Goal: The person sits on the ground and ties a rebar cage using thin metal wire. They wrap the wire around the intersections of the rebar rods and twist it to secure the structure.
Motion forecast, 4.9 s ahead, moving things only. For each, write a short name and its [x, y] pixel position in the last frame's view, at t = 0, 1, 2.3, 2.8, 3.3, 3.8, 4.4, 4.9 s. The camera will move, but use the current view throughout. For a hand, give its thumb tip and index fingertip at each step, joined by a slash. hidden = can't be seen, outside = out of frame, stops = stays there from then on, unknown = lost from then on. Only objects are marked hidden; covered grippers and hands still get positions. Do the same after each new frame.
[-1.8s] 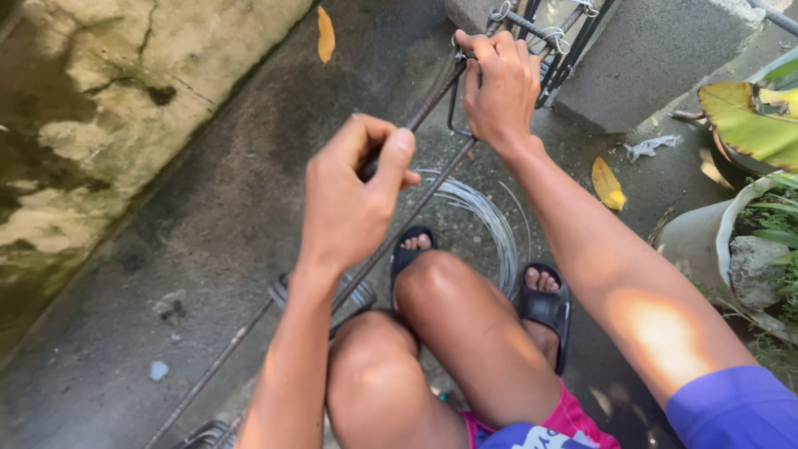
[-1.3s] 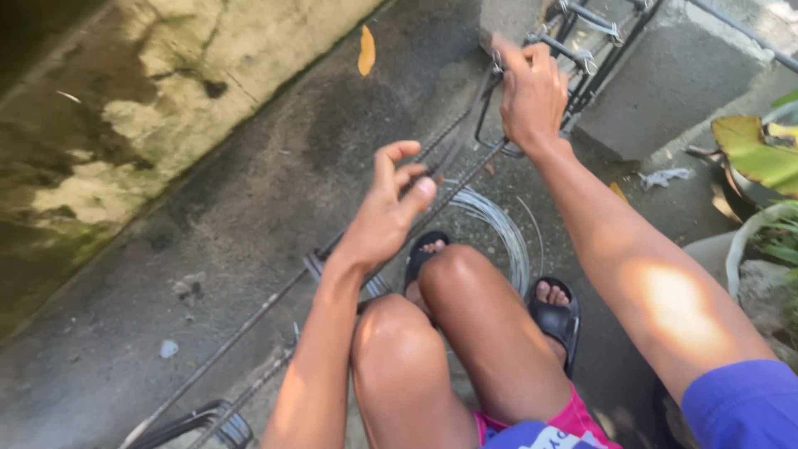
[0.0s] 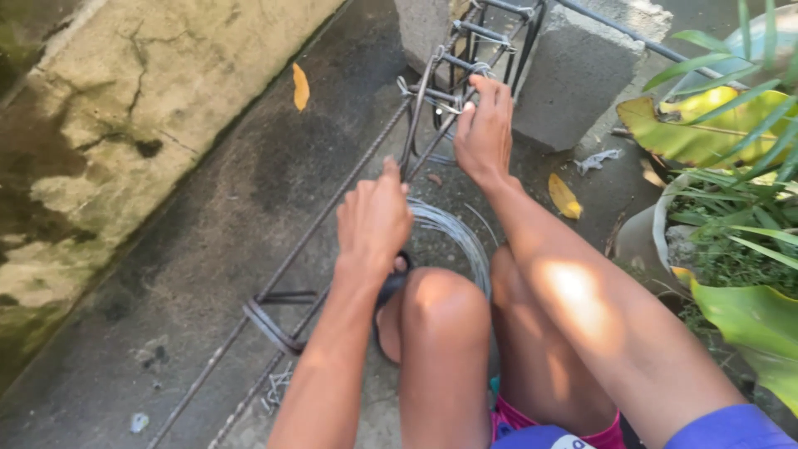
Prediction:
hooked steel tying tool: [414, 127] [404, 212] [427, 177] [412, 174] [448, 190] [377, 166] [412, 134] [440, 139]
left hand: [401, 182]/[389, 157] [420, 239]/[420, 239] [430, 199]/[424, 198] [435, 189]/[431, 192] [440, 218]/[445, 226] [404, 216]/[397, 191] [440, 178]/[420, 158] [444, 197]/[426, 166]
right hand: [470, 108]/[471, 75] [452, 97]/[445, 83] [447, 94]/[443, 90] [449, 95]/[446, 91] [453, 93]/[445, 85] [483, 88]/[475, 76] [462, 104]/[455, 91] [462, 103]/[455, 89]

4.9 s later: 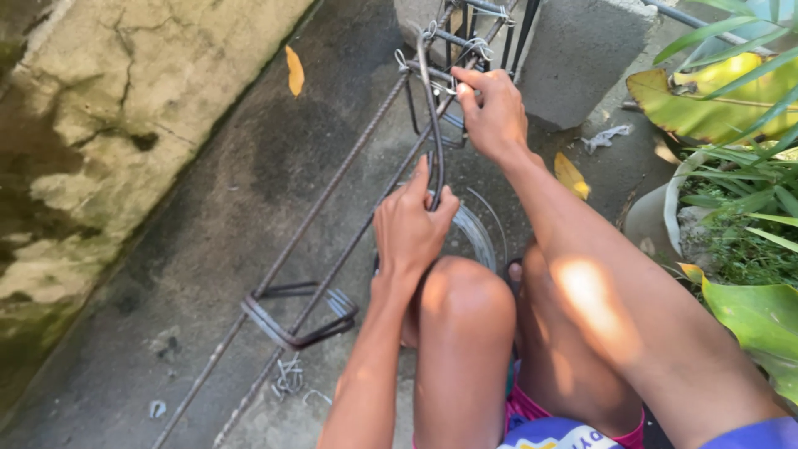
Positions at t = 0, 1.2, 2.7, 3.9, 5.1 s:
hooked steel tying tool: [436, 135] [396, 159] hidden hidden [237, 385]
rectangular rebar stirrup: [303, 312] [303, 312] [307, 297] [302, 302] [315, 283]
left hand: [443, 197]/[423, 164] [406, 308]/[377, 276] [360, 441]/[391, 430] outside [300, 432]/[332, 426]
right hand: [460, 92]/[452, 77] [361, 223]/[393, 256] [367, 312]/[349, 307] [354, 311]/[349, 304] [358, 305]/[360, 297]

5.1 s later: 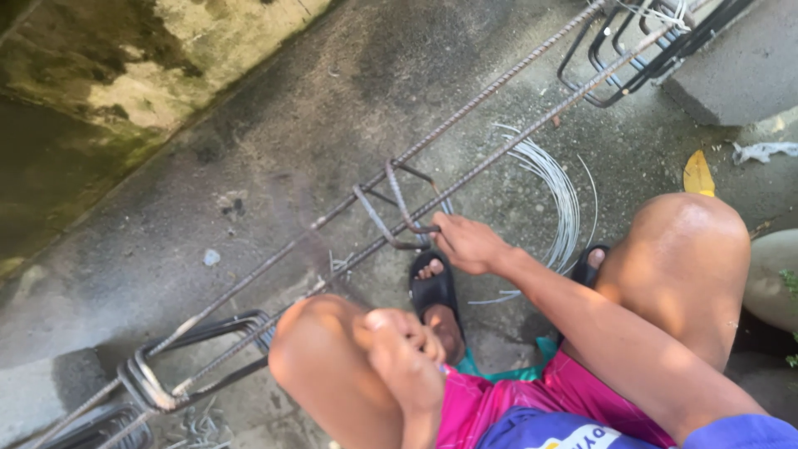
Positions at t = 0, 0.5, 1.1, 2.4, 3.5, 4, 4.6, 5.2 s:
hooked steel tying tool: [327, 256] [402, 254] [384, 275] [403, 266] [350, 223] [337, 223] [358, 214] [376, 236]
rectangular rebar stirrup: [416, 196] [425, 189] [430, 177] [422, 186] [429, 186] [438, 179] [434, 175] [443, 168]
left hand: [369, 322]/[399, 330] [417, 329]/[443, 344] [422, 347]/[450, 364] [389, 353]/[388, 350] [376, 277]/[405, 297] [377, 281]/[403, 305] [385, 274]/[408, 291] [417, 303]/[439, 329]
right hand: [438, 237]/[441, 231] [442, 232]/[447, 229] [448, 221]/[448, 218] [448, 222]/[445, 218] [442, 221]/[446, 219] [457, 210]/[458, 214] [450, 213]/[454, 208] [453, 213]/[464, 207]

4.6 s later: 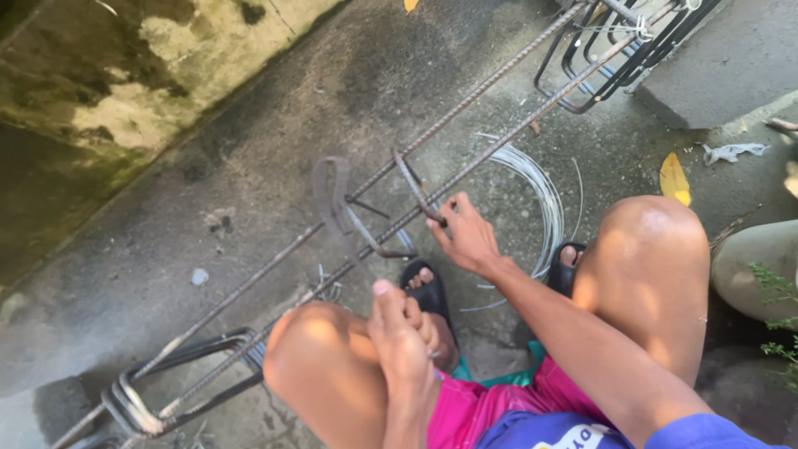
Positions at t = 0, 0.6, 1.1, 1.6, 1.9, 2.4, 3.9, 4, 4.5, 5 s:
hooked steel tying tool: [343, 234] [362, 256] [412, 269] [394, 209] [399, 201] [369, 197] [431, 237] [410, 234] [463, 214] [421, 164]
rectangular rebar stirrup: [418, 190] [427, 183] [433, 187] [445, 175] [449, 171] [450, 166] [467, 145] [467, 145] [481, 136] [477, 140]
left hand: [373, 294]/[398, 310] [407, 322]/[430, 347] [435, 338]/[459, 355] [404, 265]/[425, 284] [401, 257]/[424, 279] [389, 248]/[415, 272] [450, 302]/[473, 325] [444, 301]/[469, 321] [462, 276]/[484, 304] [421, 213]/[441, 240]
right hand: [436, 227]/[440, 221] [440, 226]/[450, 220] [448, 224]/[454, 218] [459, 207]/[462, 206] [459, 208]/[460, 204] [459, 204]/[459, 200] [482, 194]/[480, 185] [485, 192]/[483, 182] [499, 176]/[497, 164] [496, 175]/[500, 172]

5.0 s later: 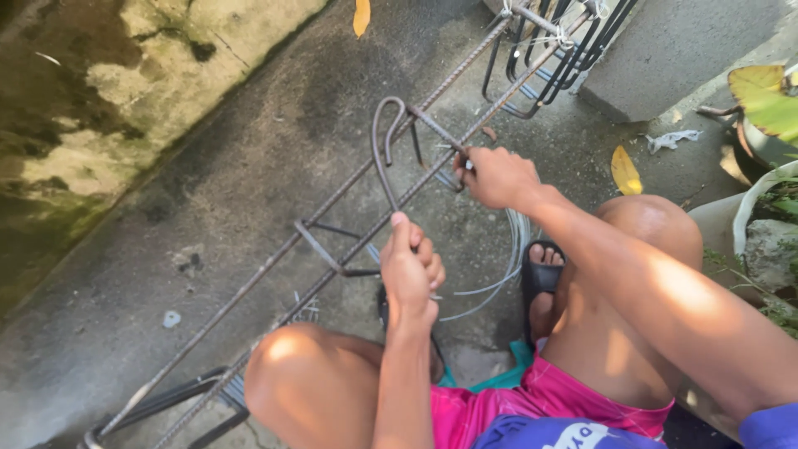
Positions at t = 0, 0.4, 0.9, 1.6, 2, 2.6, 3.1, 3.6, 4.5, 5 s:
hooked steel tying tool: [383, 175] [364, 177] [390, 172] [426, 177] [435, 200] [460, 192] [476, 175] [418, 149] [398, 133] [431, 137]
rectangular rebar stirrup: [438, 143] [437, 141] [443, 136] [450, 127] [454, 123] [466, 122] [461, 120] [463, 121] [476, 110] [481, 104]
left hand: [390, 222]/[413, 246] [389, 219]/[414, 243] [405, 222]/[426, 249] [427, 227]/[446, 257] [454, 255]/[478, 288] [459, 244]/[481, 278] [469, 227]/[446, 257] [430, 211]/[452, 239] [412, 178]/[434, 199] [435, 188]/[451, 218]
right hand: [460, 174]/[465, 171] [458, 177]/[457, 171] [453, 180]/[451, 177] [461, 170]/[459, 168] [469, 161]/[466, 161] [493, 148]/[488, 140] [473, 175]/[492, 151] [479, 159]/[485, 160] [495, 143]/[491, 134] [489, 143]/[490, 138]

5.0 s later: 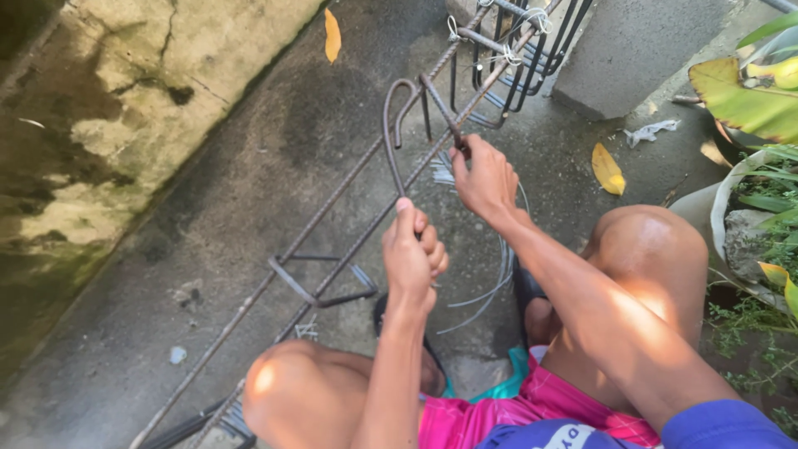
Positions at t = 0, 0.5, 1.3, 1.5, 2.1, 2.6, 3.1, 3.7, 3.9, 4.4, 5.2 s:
hooked steel tying tool: [391, 157] [426, 203] [440, 192] [412, 175] [367, 136] [381, 136] [434, 183] [505, 186] [469, 179] [456, 132] [429, 180]
rectangular rebar stirrup: [444, 118] [447, 117] [445, 117] [447, 113] [448, 110] [450, 107] [452, 105] [458, 100] [452, 97] stops
left hand: [400, 205]/[419, 232] [436, 250]/[459, 279] [443, 239]/[467, 266] [425, 219]/[450, 246] [378, 170]/[399, 195] [392, 173]/[411, 200] [443, 228]/[466, 260] [476, 233]/[475, 256] [442, 214]/[440, 221] [436, 206]/[442, 228] [441, 223]/[464, 255]
right hand: [456, 155]/[457, 150] [468, 145]/[469, 140] [475, 138]/[474, 131] [475, 137]/[473, 126] [473, 134]/[466, 125] [474, 131]/[469, 124] [479, 130]/[472, 122] [480, 127]/[481, 114] [465, 146]/[484, 123] [460, 153]/[485, 120] [455, 153]/[483, 115]

